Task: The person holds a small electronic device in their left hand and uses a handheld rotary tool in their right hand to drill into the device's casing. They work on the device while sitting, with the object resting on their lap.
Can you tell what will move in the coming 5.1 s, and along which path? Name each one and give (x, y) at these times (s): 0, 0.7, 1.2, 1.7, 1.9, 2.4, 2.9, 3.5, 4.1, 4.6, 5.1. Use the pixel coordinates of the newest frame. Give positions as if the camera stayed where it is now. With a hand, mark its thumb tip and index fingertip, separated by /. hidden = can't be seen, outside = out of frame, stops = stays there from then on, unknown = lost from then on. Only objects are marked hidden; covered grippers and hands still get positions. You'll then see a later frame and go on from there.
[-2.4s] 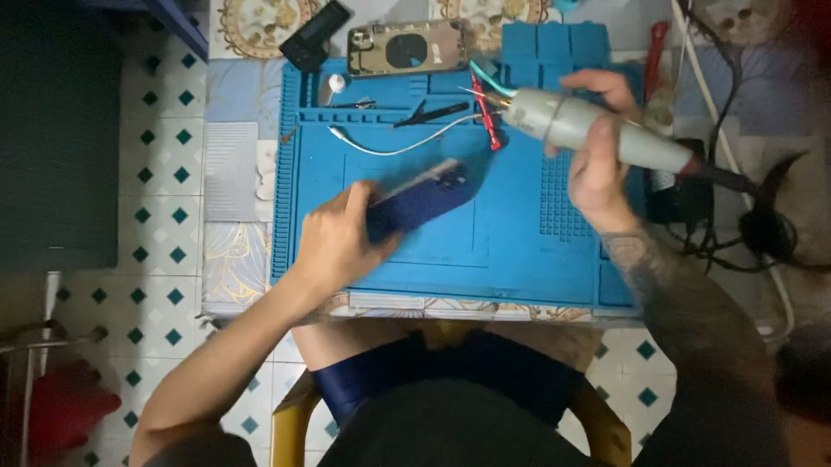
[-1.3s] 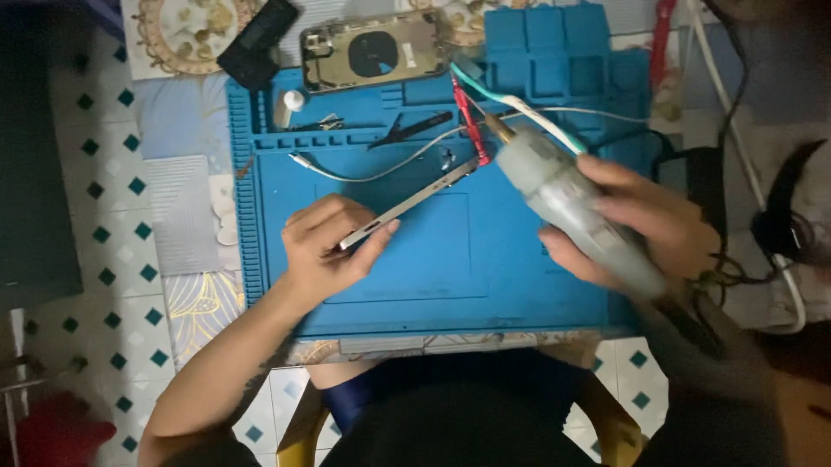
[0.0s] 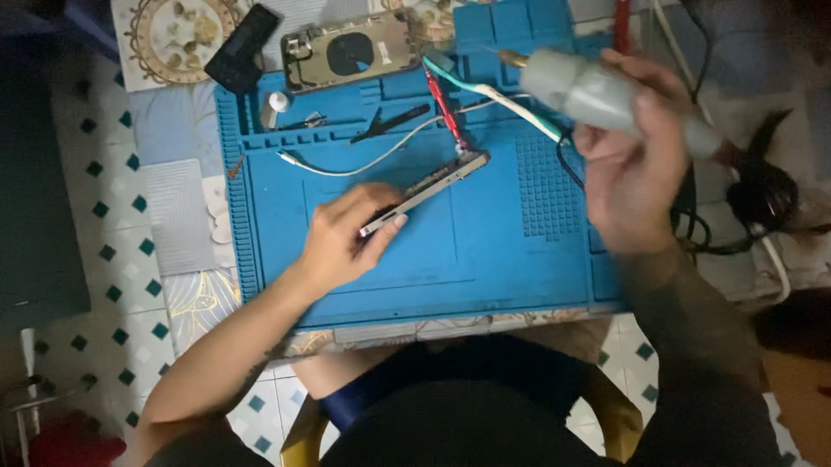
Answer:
blue smartphone housing with silver frame: (423, 193) (413, 191) (415, 197) (354, 219) (336, 218) (340, 213) (330, 264) (356, 240) (366, 280) stops
gray handheld rotary tool: (613, 104) (618, 130) (599, 137) (591, 173) (554, 217) (539, 295) (523, 289) (542, 306) (493, 325) (507, 333) (511, 331)
left hand: (404, 222)/(401, 206) (391, 219)/(392, 207) (394, 222)/(397, 204) (351, 237)/(337, 240) (336, 252)/(327, 243) (327, 266)/(343, 243) (358, 254)/(317, 244) (384, 267)/(370, 188) (384, 305)/(385, 227) stops
right hand: (643, 109)/(627, 79) (644, 124)/(629, 98) (608, 130)/(614, 104) (565, 183)/(585, 119) (520, 240)/(554, 195) (524, 314)/(527, 300) (500, 293)/(519, 292) (515, 334)/(541, 303) (490, 349)/(465, 296) (496, 363)/(484, 307) (486, 355)/(500, 341)

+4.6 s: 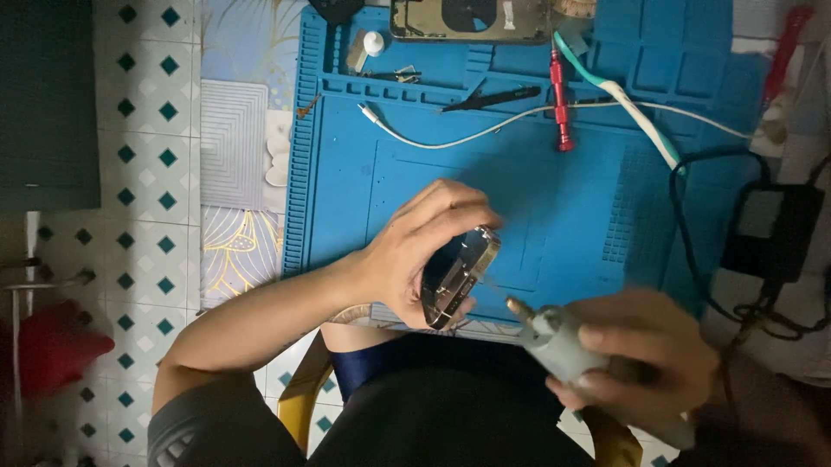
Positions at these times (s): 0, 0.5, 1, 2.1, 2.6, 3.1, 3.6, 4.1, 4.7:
gray handheld rotary tool: (595, 371) (594, 368) (596, 342) (598, 356) (589, 368) (584, 364) (588, 368) stops
left hand: (473, 307)/(494, 224) (471, 303)/(493, 221) (465, 299)/(490, 221) (464, 296)/(492, 221) stops
right hand: (562, 393)/(585, 341) (551, 381)/(588, 379) (563, 345)/(579, 318) (551, 366)/(583, 361) (545, 377)/(579, 351) (537, 373)/(571, 373) (540, 375)/(576, 379) (531, 366)/(576, 376) (548, 372)/(573, 341)

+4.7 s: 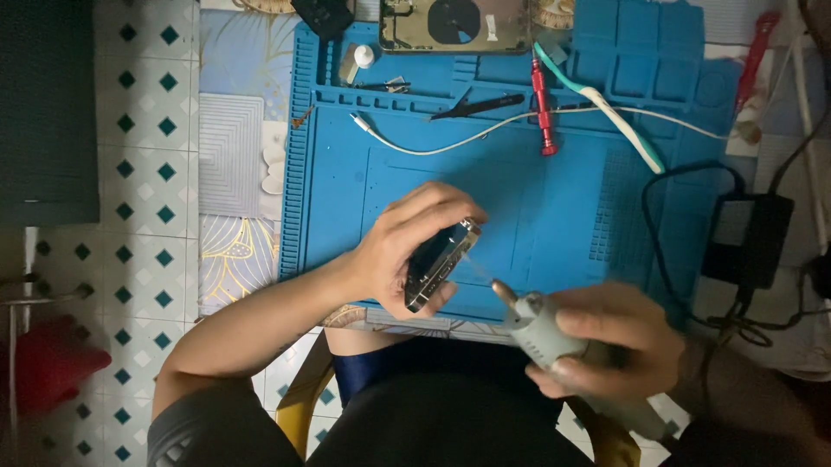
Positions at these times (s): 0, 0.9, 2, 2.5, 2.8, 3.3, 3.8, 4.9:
blue smartphone housing with silver frame: (441, 263) (443, 276) stops
gray handheld rotary tool: (579, 357) (582, 362) (566, 374) (574, 364) (574, 363) (574, 363) (571, 363) (567, 370)
left hand: (453, 288)/(477, 216) (452, 296)/(482, 229) (442, 319)/(477, 232) (453, 302)/(474, 226) (452, 296)/(472, 222) stops
right hand: (538, 367)/(558, 333) (537, 369)/(569, 372) (524, 389)/(552, 387) (541, 386)/(554, 350) (526, 376)/(560, 378) (525, 374)/(560, 374) (527, 372)/(561, 373) (526, 362)/(556, 368)

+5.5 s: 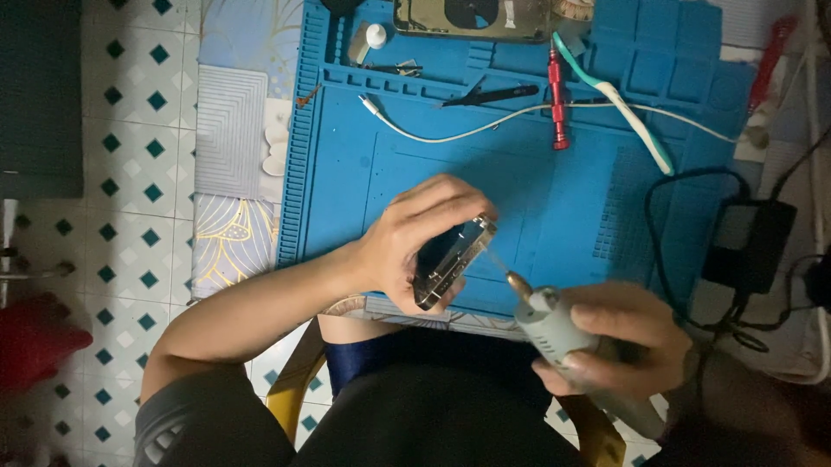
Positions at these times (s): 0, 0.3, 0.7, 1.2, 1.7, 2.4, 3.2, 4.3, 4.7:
gray handheld rotary tool: (582, 355) (580, 363) (578, 364) (574, 370) (572, 369) (573, 379) (583, 364) (576, 374) (587, 358)
right hand: (536, 366)/(569, 368) (534, 373)/(568, 372) (533, 373)/(568, 374) (536, 385)/(558, 349) (528, 379)/(560, 379) (527, 375)/(563, 381) (526, 368)/(566, 374) (533, 377)/(569, 379) (535, 371)/(573, 371)

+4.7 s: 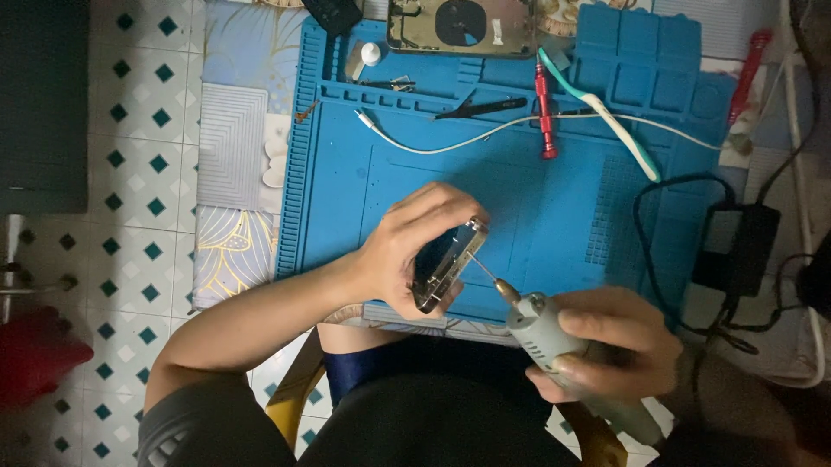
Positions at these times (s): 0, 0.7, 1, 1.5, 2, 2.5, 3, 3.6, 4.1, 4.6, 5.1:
gray handheld rotary tool: (578, 359) (585, 349) (609, 360) (641, 319) (646, 322) (642, 338) (646, 334) (641, 339) (628, 364) (614, 371) (612, 365)
left hand: (461, 287)/(482, 219) (455, 284)/(477, 214) (456, 287)/(473, 212) (471, 309)/(476, 217) (470, 314)/(481, 229) stops
right hand: (529, 373)/(564, 371) (547, 355)/(566, 344) (577, 365)/(595, 337) (618, 350)/(617, 296) (603, 344)/(620, 291) (626, 311)/(591, 278) (629, 322)/(611, 291) (607, 368)/(619, 319) (609, 346)/(574, 305) (590, 380)/(590, 360) (576, 399)/(591, 366)

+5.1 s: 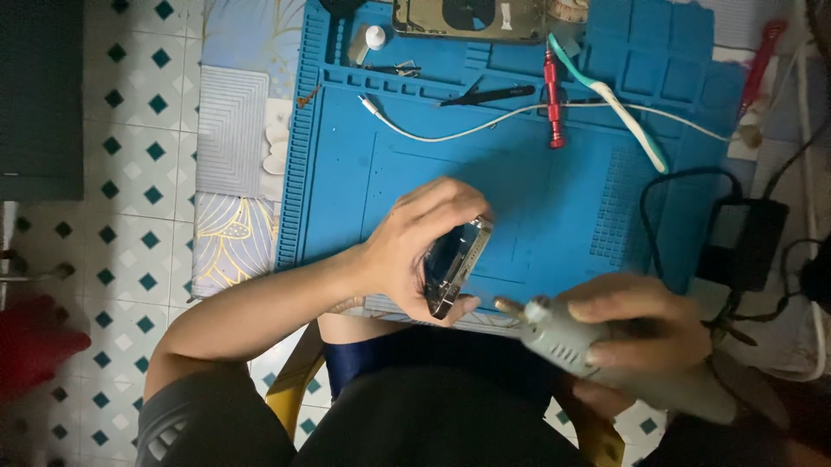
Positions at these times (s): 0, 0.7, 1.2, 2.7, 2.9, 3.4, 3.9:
blue smartphone housing with silver frame: (456, 266) (457, 267) (457, 267) (447, 220) (446, 223) (439, 259) (448, 245)
gray handheld rotary tool: (618, 358) (616, 362) (616, 362) (630, 305) (633, 313) (622, 316) (599, 327)
left hand: (475, 308)/(489, 219) (478, 306)/(490, 219) (478, 305)/(490, 220) (487, 256)/(481, 179) (482, 262)/(481, 169) (480, 263)/(499, 209) (483, 260)/(496, 201)
right hand: (580, 391)/(596, 359) (591, 374)/(591, 358) (572, 393)/(592, 369) (601, 321)/(630, 280) (607, 338)/(628, 294) (609, 314)/(593, 266) (573, 353)/(572, 286)

